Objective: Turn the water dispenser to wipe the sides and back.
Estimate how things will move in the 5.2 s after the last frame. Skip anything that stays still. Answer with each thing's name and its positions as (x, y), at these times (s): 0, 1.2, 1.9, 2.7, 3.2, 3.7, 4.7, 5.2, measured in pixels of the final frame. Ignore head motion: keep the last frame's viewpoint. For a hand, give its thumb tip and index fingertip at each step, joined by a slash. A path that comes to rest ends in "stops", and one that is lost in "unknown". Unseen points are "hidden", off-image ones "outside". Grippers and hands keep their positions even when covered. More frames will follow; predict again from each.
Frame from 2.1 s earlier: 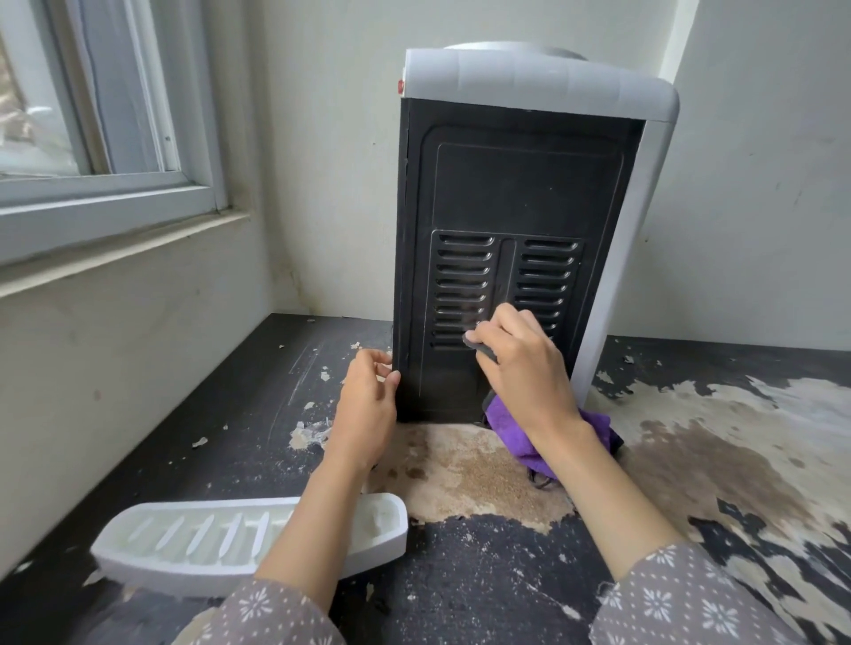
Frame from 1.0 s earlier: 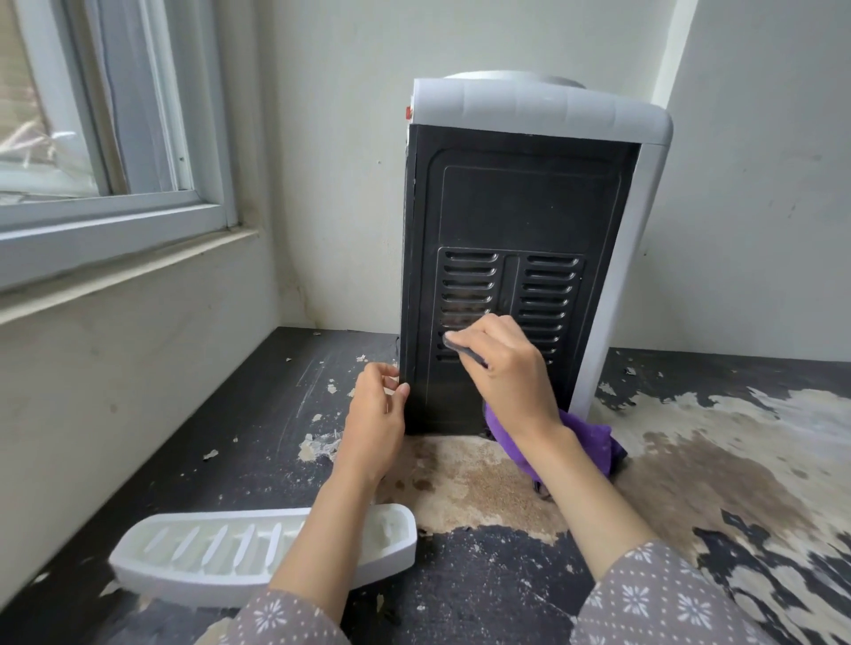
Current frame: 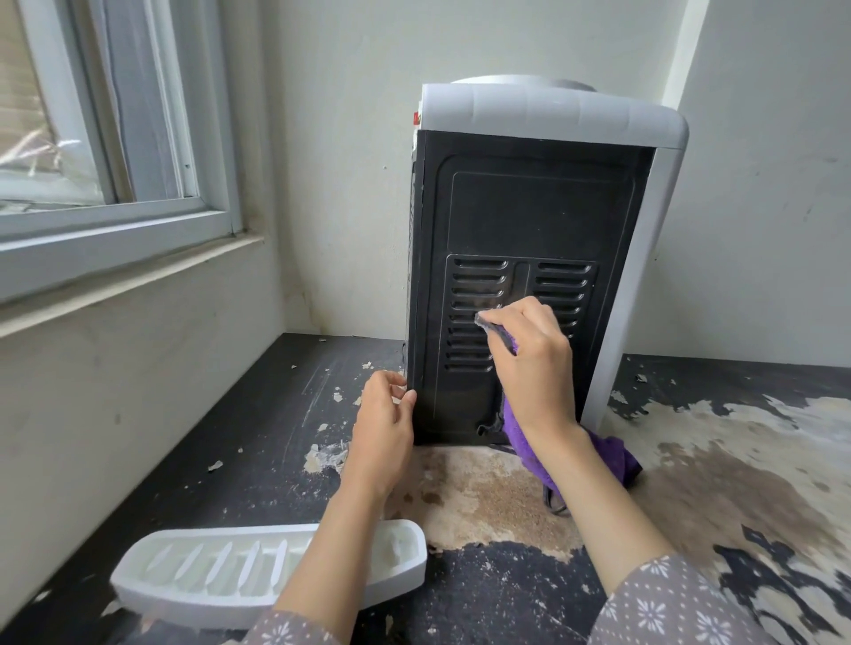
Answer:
purple and grey cloth: (552, 446) (540, 432) (506, 416) (498, 421) (520, 481) (541, 420) (490, 289) (479, 296)
left hand: (409, 387)/(407, 381) (408, 386)/(408, 382) (406, 385)/(409, 383) (405, 380)/(408, 383) (397, 358)/(410, 357) (498, 329)/(490, 286) (592, 252)/(630, 223) (591, 238)/(621, 222)
right hand: (488, 331)/(485, 320) (502, 303)/(497, 294) (463, 287)/(463, 282) (444, 292)/(436, 297) (436, 438)/(425, 440) (582, 264)/(568, 274) (618, 301)/(626, 275) (617, 300)/(632, 274)

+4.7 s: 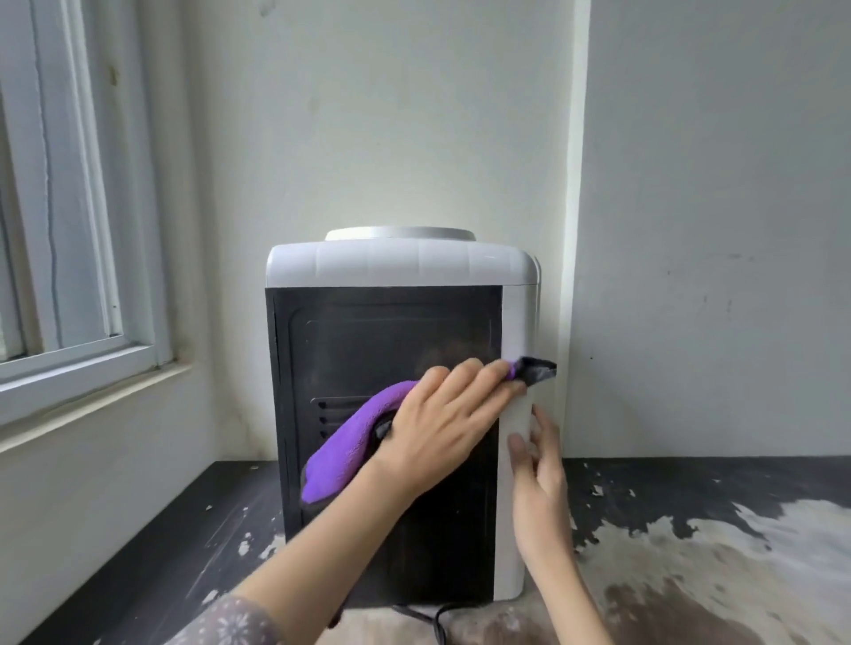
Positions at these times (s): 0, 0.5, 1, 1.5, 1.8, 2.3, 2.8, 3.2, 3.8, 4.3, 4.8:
purple and grey cloth: (362, 436) (347, 447) (384, 512) (350, 543) (340, 603) (318, 597) outside (335, 591) (349, 614) (377, 587) (352, 578)
left hand: (469, 388)/(503, 355) (461, 375)/(497, 352) (408, 378)/(445, 339) (286, 469)/(279, 355) (283, 575)/(319, 460) (259, 514)/(312, 419) (235, 631)/(315, 537) (312, 469)/(368, 407) (375, 566)/(410, 540) (456, 475)/(482, 442) (417, 613)/(429, 613)
right hand: (511, 434)/(522, 400) (512, 431)/(526, 400) (519, 443)/(525, 403) (514, 436)/(521, 400) (515, 439)/(524, 401) (516, 435)/(527, 399) (515, 439)/(524, 402) (515, 439)/(528, 401) (512, 439)/(523, 402) (590, 428)/(524, 410) (599, 435)/(524, 414)

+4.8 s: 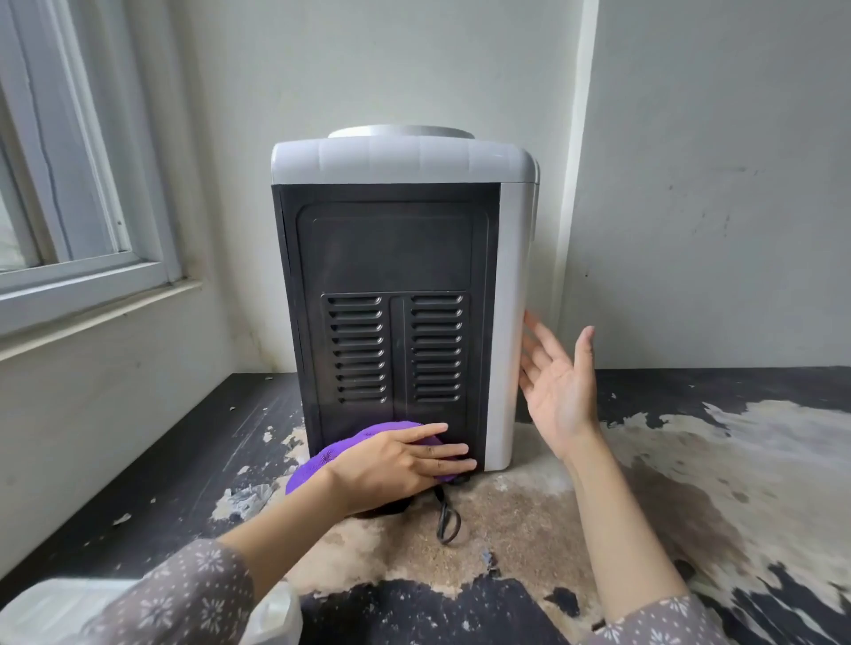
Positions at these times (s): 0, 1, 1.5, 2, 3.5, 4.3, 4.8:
purple and grey cloth: (366, 455) (453, 439) (616, 438) (642, 504) (653, 518) stops
left hand: (422, 474)/(431, 479) (460, 354)/(467, 294) (532, 412)/(507, 429) (682, 364)/(682, 360) (438, 365)/(374, 298) (433, 351)/(357, 298) (516, 355)/(421, 294)
right hand: (587, 326)/(519, 311) (510, 297)/(506, 315) (728, 247)/(772, 272) (688, 366)/(666, 324) (506, 385)/(497, 369) (475, 383)/(482, 371) (535, 382)/(521, 373)

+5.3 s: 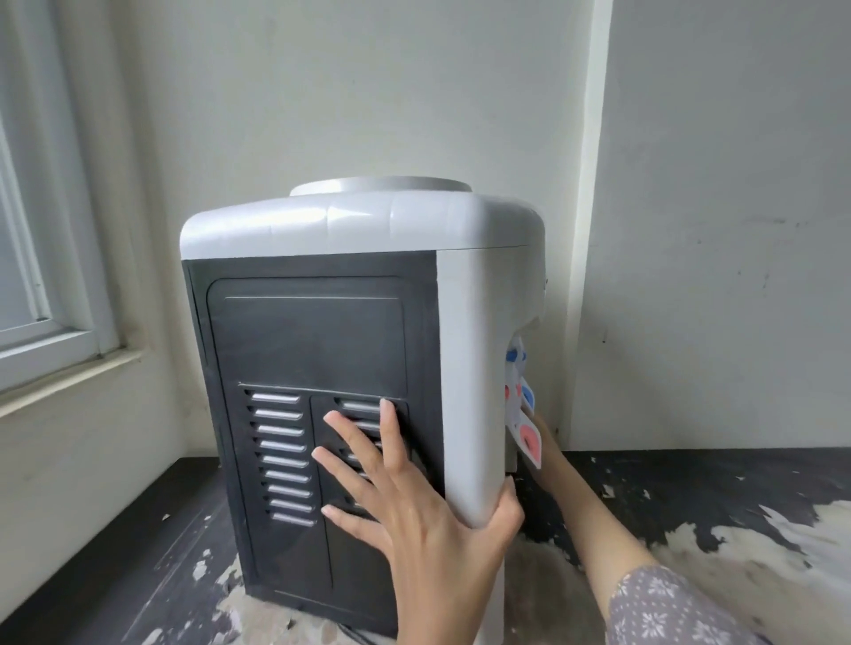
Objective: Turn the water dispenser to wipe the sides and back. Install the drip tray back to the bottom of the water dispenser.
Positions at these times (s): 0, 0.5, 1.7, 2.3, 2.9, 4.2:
white and black water dispenser: (370, 412) (359, 388) (301, 460) (307, 458) (307, 470) (307, 470)
left hand: (517, 497)/(388, 400) (452, 488)/(330, 358) (144, 526)/(143, 390) (150, 588)/(142, 594) outside outside
right hand: (505, 420)/(501, 428) (518, 389)/(513, 389) (487, 567)/(522, 563) (483, 603)/(525, 618) outside outside

